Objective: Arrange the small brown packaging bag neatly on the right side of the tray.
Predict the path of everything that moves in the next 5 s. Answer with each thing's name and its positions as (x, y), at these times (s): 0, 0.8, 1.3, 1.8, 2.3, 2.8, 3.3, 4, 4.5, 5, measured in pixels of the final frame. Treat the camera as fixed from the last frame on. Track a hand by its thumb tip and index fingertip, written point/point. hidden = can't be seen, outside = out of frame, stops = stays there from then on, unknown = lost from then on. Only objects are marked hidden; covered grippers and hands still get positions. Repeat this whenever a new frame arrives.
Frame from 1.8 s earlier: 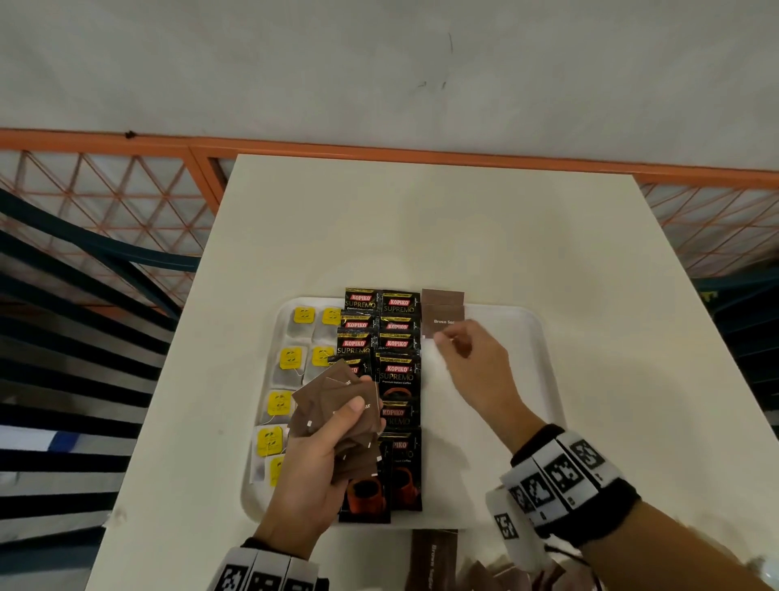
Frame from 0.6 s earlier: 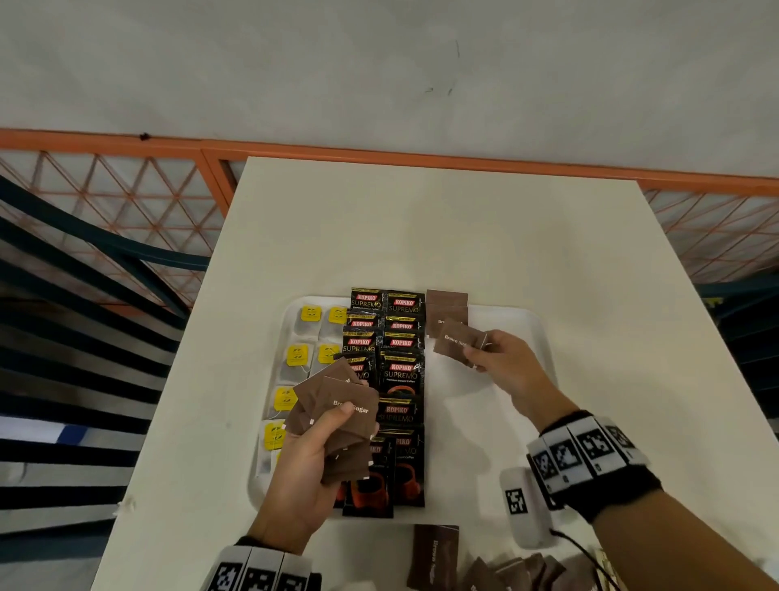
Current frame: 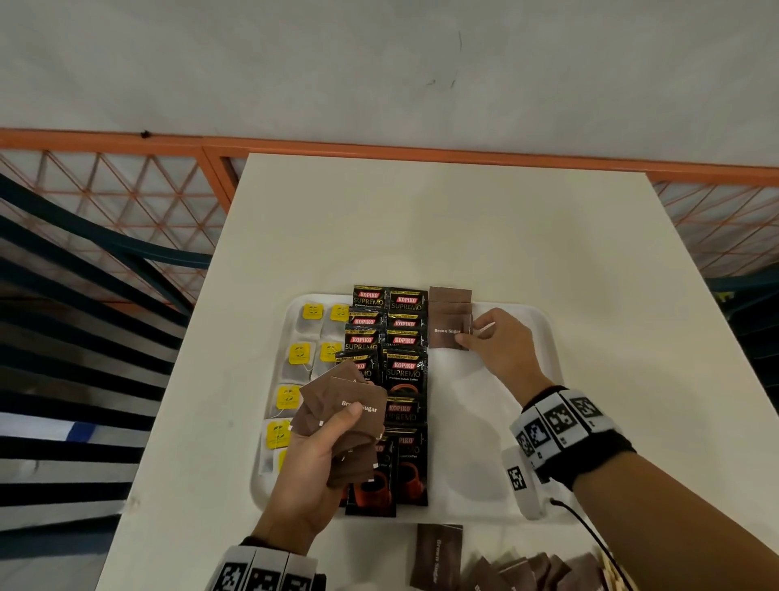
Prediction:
stack of brown sugar packets: (342, 419) (347, 429) (350, 429) (353, 429) (371, 451) (352, 456) (349, 456) (354, 459) (353, 461) (355, 444)
brown sugar packet: hidden (391, 394) (459, 349) (449, 348) (451, 353) hidden hidden hidden hidden hidden
brown sugar packet: hidden hidden (353, 396) (356, 395) (384, 399) (451, 358) (457, 350) (449, 358) stops
left hand: (372, 416)/(360, 381) (362, 407)/(377, 390) (362, 408)/(376, 385) (364, 407)/(376, 387) (390, 415)/(401, 395) (364, 424)/(375, 395) (358, 441)/(376, 395) (363, 443)/(379, 402) (363, 444)/(381, 406) (380, 422)/(376, 390)
right hand: (457, 335)/(474, 329) (402, 401)/(397, 388) (472, 348)/(475, 341) (463, 344)/(475, 337) (398, 403)/(397, 399) (466, 367)/(464, 363) (472, 359)/(469, 354) (464, 362)/(477, 357) (427, 399)/(428, 394) (392, 421)/(392, 415)

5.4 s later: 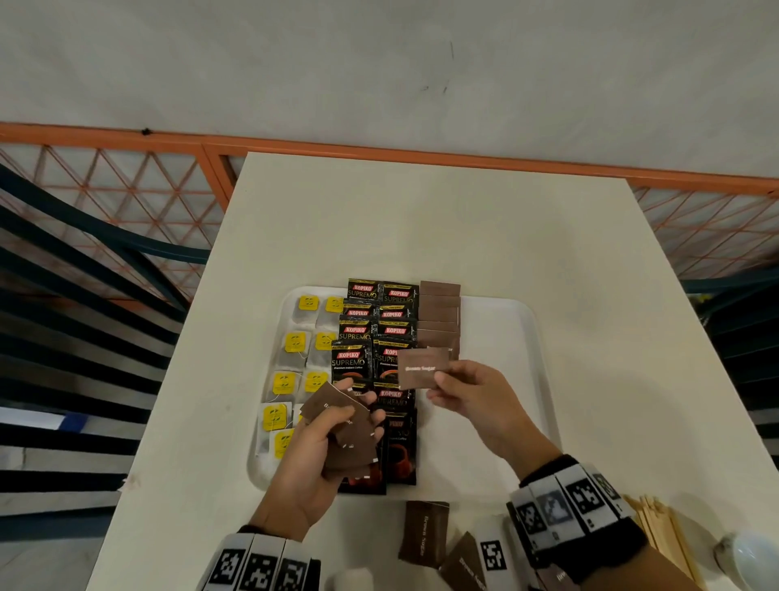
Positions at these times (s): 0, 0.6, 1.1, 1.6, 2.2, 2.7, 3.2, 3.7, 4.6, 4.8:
stack of brown sugar packets: (342, 430) (352, 424) (365, 445) (349, 445) (350, 437) (364, 454) (352, 440) (341, 441) (365, 447) (361, 462)
brown sugar packet: (422, 368) (438, 359) (438, 361) hidden hidden hidden hidden hidden hidden hidden
brown sugar packet: hidden (347, 400) (376, 403) (449, 377) (439, 376) (443, 378) (443, 378) hidden hidden hidden
brown sugar packet: hidden hidden hidden hidden hidden (386, 410) (394, 429) (440, 396) stops
left hand: (355, 405)/(361, 375) (363, 413)/(372, 384) (390, 422)/(385, 395) (360, 431)/(369, 394) (365, 429)/(362, 390) (386, 429)/(386, 401) (377, 421)/(372, 391) (350, 421)/(358, 388) (382, 435)/(375, 396) (390, 437)/(390, 410)
right hand: (436, 376)/(431, 369) (452, 361)/(463, 357) (394, 406)/(392, 408) (464, 381)/(461, 374) (452, 374)/(473, 364) (399, 419)/(398, 413) (414, 430)/(408, 421) (456, 411)/(449, 399) (425, 396)/(426, 403) (398, 431)/(391, 426)

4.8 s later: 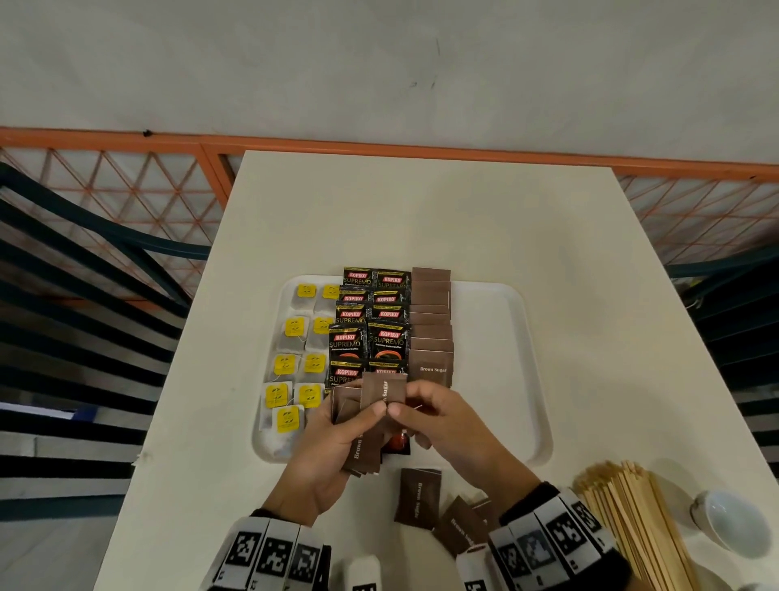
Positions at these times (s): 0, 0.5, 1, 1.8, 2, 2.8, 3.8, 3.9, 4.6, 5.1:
stack of brown sugar packets: (357, 429) (354, 427) (348, 428) (348, 431) (357, 439) (343, 459) (356, 419) (362, 425) (431, 445) (431, 439)
brown sugar packet: (383, 392) (410, 410) (434, 380) (431, 377) hidden hidden hidden hidden hidden hidden
brown sugar packet: hidden hidden hidden (385, 392) (399, 398) (446, 406) (433, 397) (433, 397) hidden hidden
brown sugar packet: hidden hidden hidden hidden hidden hidden (394, 444) (417, 430) (437, 412) (434, 409)
left hand: (384, 407)/(384, 382) (376, 412)/(373, 381) (357, 434)/(367, 385) (367, 405)/(369, 383) (364, 401)/(382, 400) (349, 438)/(368, 423) (366, 421)/(377, 403) (363, 426)/(377, 408) (415, 438)/(417, 423) (418, 432)/(414, 411)
right hand: (391, 401)/(385, 398) (424, 406)/(409, 405) (443, 379)/(450, 374) (402, 409)/(400, 401) (419, 407)/(419, 400) (467, 408)/(483, 390) (409, 436)/(412, 433) (433, 434)/(438, 427) (449, 419)/(457, 412) (454, 400)/(456, 399)

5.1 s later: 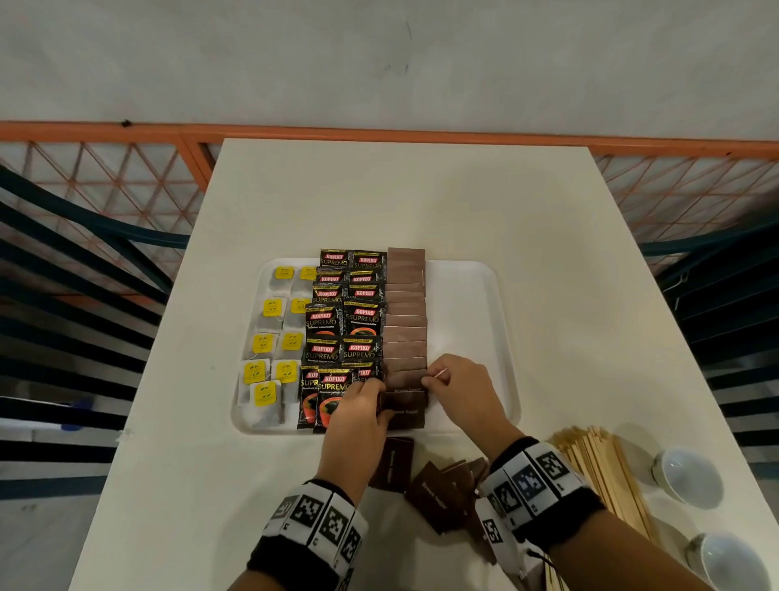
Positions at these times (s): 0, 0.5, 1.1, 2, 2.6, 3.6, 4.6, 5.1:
small stack of brown sugar packets: (394, 464) (398, 463) (395, 465) (411, 478) (375, 479) (334, 488) (279, 522) (289, 516)
loose bunch of brown sugar packets: (448, 492) (448, 492) (443, 505) (494, 550) (474, 534) (557, 587) outside outside
few wooden stir sticks: hidden hidden hidden hidden hidden hidden (459, 511) (493, 551)
left hand: (391, 403)/(388, 384) (397, 440)/(404, 421) (397, 480)/(407, 437) (416, 455)/(432, 461) (373, 478)/(389, 468) (334, 486)/(341, 463) (277, 521)/(282, 497) (287, 518)/(294, 493)
right hand: (426, 372)/(428, 372) (455, 392)/(455, 385) (440, 493)/(436, 464) (427, 469)/(431, 462) (455, 520)/(443, 470) outside/(474, 464) (488, 525)/(480, 513) (512, 546)/(499, 529)

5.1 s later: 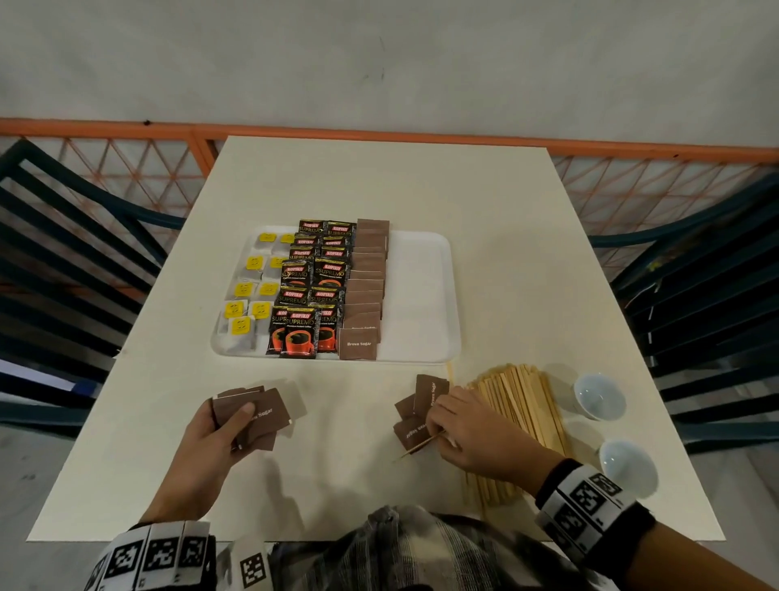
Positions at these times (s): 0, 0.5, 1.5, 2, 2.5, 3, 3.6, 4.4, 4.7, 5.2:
small stack of brown sugar packets: (252, 416) (253, 411) (254, 411) (278, 407) (293, 402) (322, 392) (322, 380) (254, 340) (248, 337) (256, 356)
loose bunch of brown sugar packets: (420, 414) (420, 414) (413, 423) (410, 424) (367, 451) (350, 367) (352, 331) (237, 311) hidden hidden
brown sugar packet: hidden hidden hidden hidden hidden hidden hidden hidden (295, 306) (321, 306)
few wooden stir sticks: (420, 445) (449, 381) hidden hidden hidden hidden hidden hidden hidden hidden
left hand: (248, 407)/(256, 391) (248, 402)/(253, 386) (248, 400)/(252, 386) (274, 395)/(279, 381) (292, 391)/(297, 377) (329, 382)/(331, 368) (332, 373)/(324, 349) (256, 316)/(283, 309) (250, 319)/(284, 312) (259, 349)/(277, 336)
right hand: (433, 436)/(429, 432) (464, 405)/(467, 391) (412, 422)/(398, 374) (413, 420)/(408, 393) (372, 446)/(363, 423) (353, 361)/(343, 356) (365, 337)/(368, 331) (293, 337)/(286, 326) (299, 319)/(287, 301) (324, 302)/(315, 293)

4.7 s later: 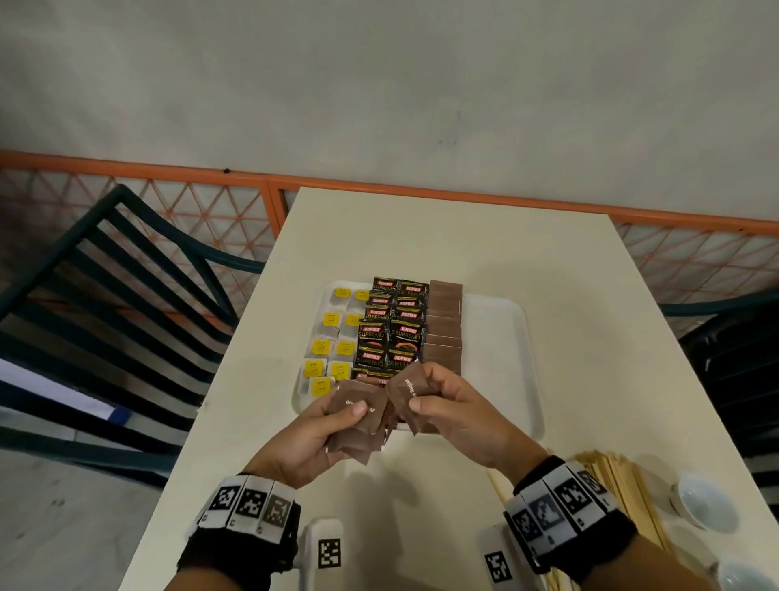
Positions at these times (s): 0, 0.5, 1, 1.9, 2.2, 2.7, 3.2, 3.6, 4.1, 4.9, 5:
small stack of brown sugar packets: (359, 419) (357, 434) (307, 414) (318, 414) (347, 416) (351, 412) (364, 403) (334, 394) (344, 394) (370, 392) (366, 392)
brown sugar packet: (411, 392) (429, 390) (461, 392) (437, 415) hidden hidden hidden (438, 413) stops
brown sugar packet: hidden hidden hidden (350, 402) (382, 406) (403, 396) (411, 407) (441, 377) (437, 390) stops
brown sugar packet: hidden hidden hidden hidden hidden hidden hidden hidden (341, 380) (438, 345) (448, 348)
left hand: (373, 407)/(384, 389) (364, 430)/(374, 413) (314, 406)/(332, 395) (325, 406)/(336, 391) (355, 406)/(363, 392) (364, 402)/(370, 385) (378, 397)/(375, 379) (339, 379)/(348, 368) (343, 390)/(358, 369) (377, 392)/(378, 365) (375, 390)/(375, 366)
right hand: (410, 404)/(397, 383) (425, 382)/(417, 372) (473, 389)/(477, 385) (445, 412)/(455, 392) (397, 399)/(392, 393) (410, 393)/(396, 382) (424, 405)/(424, 400) (455, 376)/(462, 371) (449, 385)/(467, 376) (451, 358)/(449, 360) (460, 355)/(462, 353)

